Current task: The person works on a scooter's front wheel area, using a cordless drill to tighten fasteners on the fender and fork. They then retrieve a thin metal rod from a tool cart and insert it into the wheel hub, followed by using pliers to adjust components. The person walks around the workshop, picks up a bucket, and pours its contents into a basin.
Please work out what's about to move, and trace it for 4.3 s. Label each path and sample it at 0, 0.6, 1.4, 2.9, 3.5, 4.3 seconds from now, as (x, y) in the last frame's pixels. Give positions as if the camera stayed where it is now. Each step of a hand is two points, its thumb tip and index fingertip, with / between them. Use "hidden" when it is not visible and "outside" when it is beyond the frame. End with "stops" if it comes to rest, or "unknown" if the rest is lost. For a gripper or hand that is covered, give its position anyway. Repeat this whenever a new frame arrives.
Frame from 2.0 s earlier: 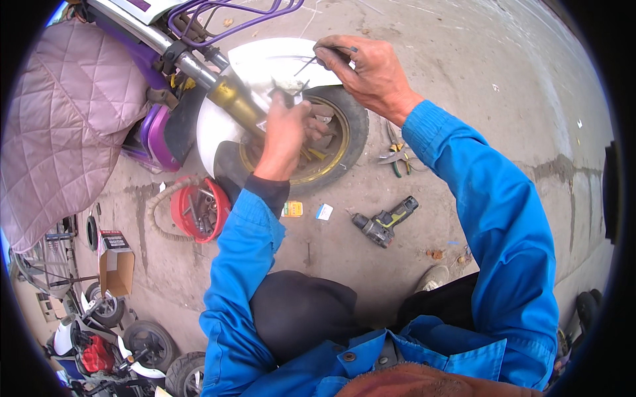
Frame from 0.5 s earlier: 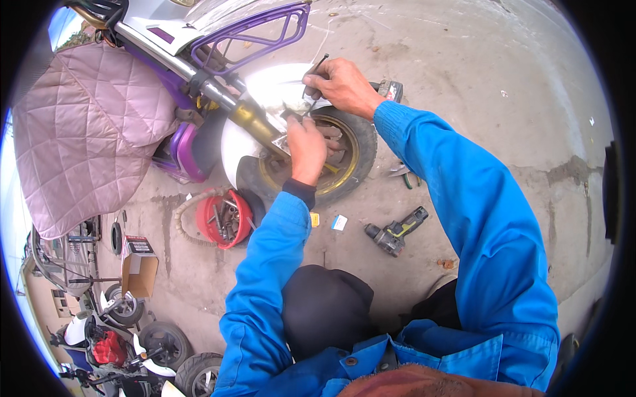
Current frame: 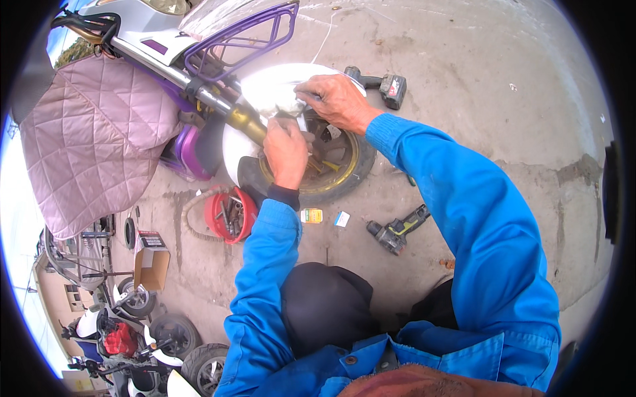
black zip tie: (301, 100) (299, 101) (299, 99) (310, 85) (301, 102) (296, 110)
left hand: (292, 121)/(294, 126) (272, 134)/(277, 133) (291, 106)/(290, 100) (299, 103)/(295, 98) (295, 112)/(292, 99) (290, 107)/(290, 97)
right hand: (303, 98)/(297, 90) (305, 101)/(300, 94) (308, 97)/(302, 93) (325, 71)/(331, 67) (311, 93)/(316, 91) (299, 120)/(304, 121)

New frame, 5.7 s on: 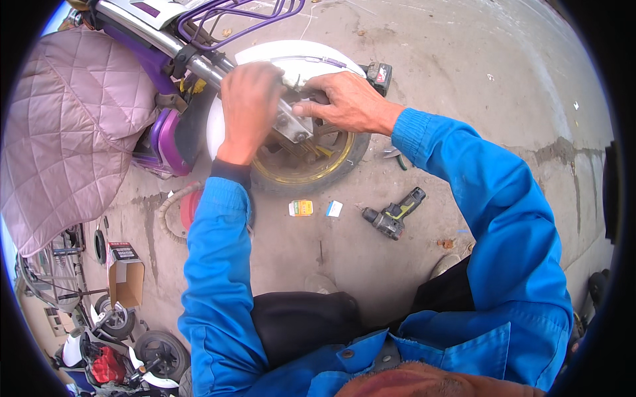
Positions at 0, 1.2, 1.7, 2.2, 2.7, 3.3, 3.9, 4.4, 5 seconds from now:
left hand: (281, 88)/(279, 75) (290, 101)/(293, 93) (285, 99)/(288, 92) (282, 100)/(285, 95) (279, 100)/(281, 96) (277, 84)/(275, 77) (272, 83)/(273, 83) (252, 76)/(251, 66) (285, 101)/(288, 83)
right hand: (300, 100)/(313, 99) (334, 81)/(324, 83) (318, 85)/(311, 93) (301, 95)/(309, 90) (313, 97)/(315, 103) (312, 101)/(314, 96) (374, 142)/(381, 136) (353, 78)/(361, 70) (348, 74)/(352, 70)

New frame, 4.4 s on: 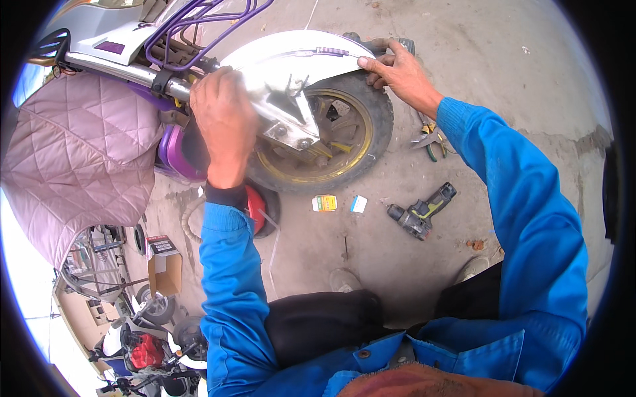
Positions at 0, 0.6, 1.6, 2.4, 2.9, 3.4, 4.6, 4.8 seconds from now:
large metal scissors: (429, 140) (429, 140) (429, 140) (436, 148) (442, 161) (459, 168) (390, 104) (361, 122)
left hand: (240, 83)/(238, 72) (282, 105)/(278, 86) (290, 98)/(295, 87) (285, 103)/(291, 94) (280, 114)/(286, 102) (281, 123)/(282, 114) (270, 110)/(270, 103) (270, 112)/(268, 109)
right hand: (363, 63)/(374, 51) (357, 58)/(364, 52) (431, 140)/(427, 118) (430, 139)/(439, 131) (428, 152)/(439, 136) (459, 175)/(466, 172) (389, 100)/(385, 97) (366, 128)/(352, 106)

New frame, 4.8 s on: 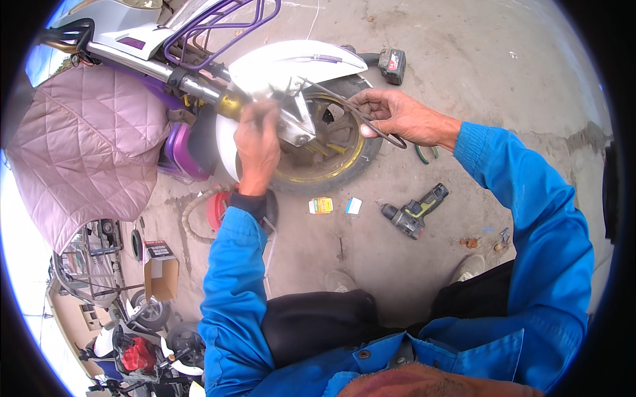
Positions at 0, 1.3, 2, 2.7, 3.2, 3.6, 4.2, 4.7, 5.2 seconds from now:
blue-grey impact wrench: (383, 64) (383, 64) (383, 64) (383, 64) (383, 64) (383, 64) (393, 85) (461, 120) (377, 207)
large metal scissors: (353, 111) (337, 122) (414, 127) (422, 170) (420, 161) (420, 170) stops
yellow and green handled pliers: (424, 152) (424, 152) (424, 152) (427, 172) (430, 180) stops
socket with screwdriver bit: hidden hidden hidden hidden hidden hidden hidden (417, 114) (343, 203)
left hand: (274, 110)/(272, 108) (274, 113)/(272, 110) (384, 246)/(396, 220) (406, 235)/(408, 203) (403, 240)/(411, 207) (395, 252)/(404, 232) (382, 257)/(391, 234) (385, 252)/(390, 226) (332, 207)/(355, 183)
right hand: (359, 122)/(348, 106) (333, 148)/(336, 132) (418, 148)/(427, 131) (434, 187)/(432, 169) (434, 177)/(426, 157) (408, 109)/(401, 94) (384, 67)/(381, 56) (464, 125)/(466, 123) (393, 209)/(392, 185)

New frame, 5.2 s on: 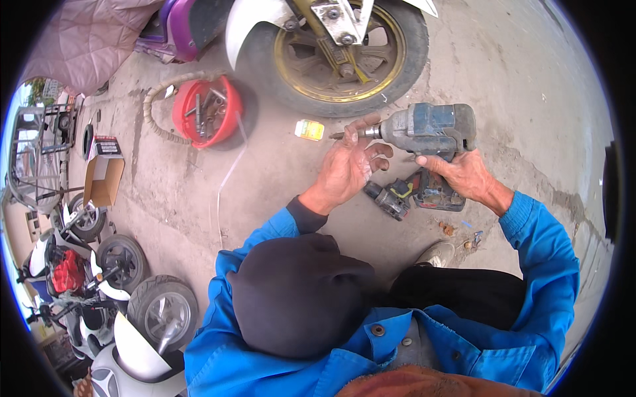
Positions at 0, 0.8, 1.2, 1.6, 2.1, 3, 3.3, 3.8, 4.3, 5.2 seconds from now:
grey and green cordless drill: (394, 197) (394, 197) (394, 197) (394, 197) (394, 197) (394, 197) (394, 197) (394, 197) (394, 197) (370, 152)
blue-grey impact wrench: (432, 144) (317, 134) (290, 136) (265, 147) (268, 150) (223, 176) (207, 153) (214, 107) (202, 127) (202, 127)
socket with screwdriver bit: (358, 133) (197, 124) (218, 100) (218, 100) (218, 100) hidden hidden hidden hidden hidden
left hand: (350, 130)/(377, 117) (192, 114)/(208, 117) (263, 163)/(261, 151) (248, 168)/(266, 158) (251, 161)/(262, 151) (216, 187)/(205, 167) (205, 150)/(190, 141) (208, 111)/(200, 97) (296, 164)/(297, 147) (345, 187)/(351, 167)
right hand: (417, 160)/(418, 136) (298, 148)/(305, 131) (271, 146)/(287, 157) (251, 162)/(255, 155) (257, 168)/(260, 154) (235, 185)/(223, 167) (287, 167)/(277, 149) (427, 175)/(417, 155) (449, 170)/(437, 154) (373, 190)/(365, 167)

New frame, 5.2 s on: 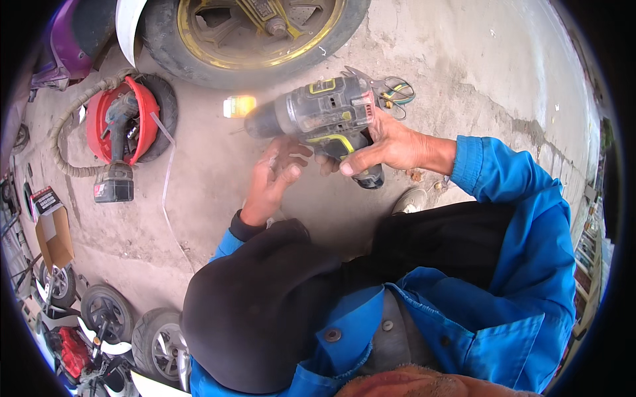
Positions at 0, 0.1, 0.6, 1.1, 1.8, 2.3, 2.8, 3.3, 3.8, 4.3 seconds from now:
grey and green cordless drill: (323, 119) (306, 103) (287, 102) (278, 127) (115, 141) (118, 130) (116, 138) stops
large metal scissors: (378, 87) (378, 87) (378, 87) (378, 87) (378, 87) (379, 86) (333, 124) (228, 151) (153, 255) outside
yellow and green handled pliers: (391, 96) (391, 96) (391, 96) (391, 96) (391, 96) (387, 101) (347, 141) (242, 164) (149, 287) hidden
left hand: (300, 167)/(299, 139) (296, 149)/(297, 112) (285, 131)/(294, 102) (302, 161)/(281, 92) (100, 132)/(106, 127) (114, 131)/(103, 131) (163, 170)/(141, 157) (286, 279)/(249, 242) (168, 321)/(169, 297) outside
right hand: (340, 167)/(320, 138) (313, 152)/(310, 142) (285, 145)/(283, 122) (293, 161)/(276, 122) (398, 99)/(397, 73) (399, 114)/(395, 91) (350, 149)/(357, 134) (250, 155)/(267, 165) (179, 269)/(215, 267) unknown

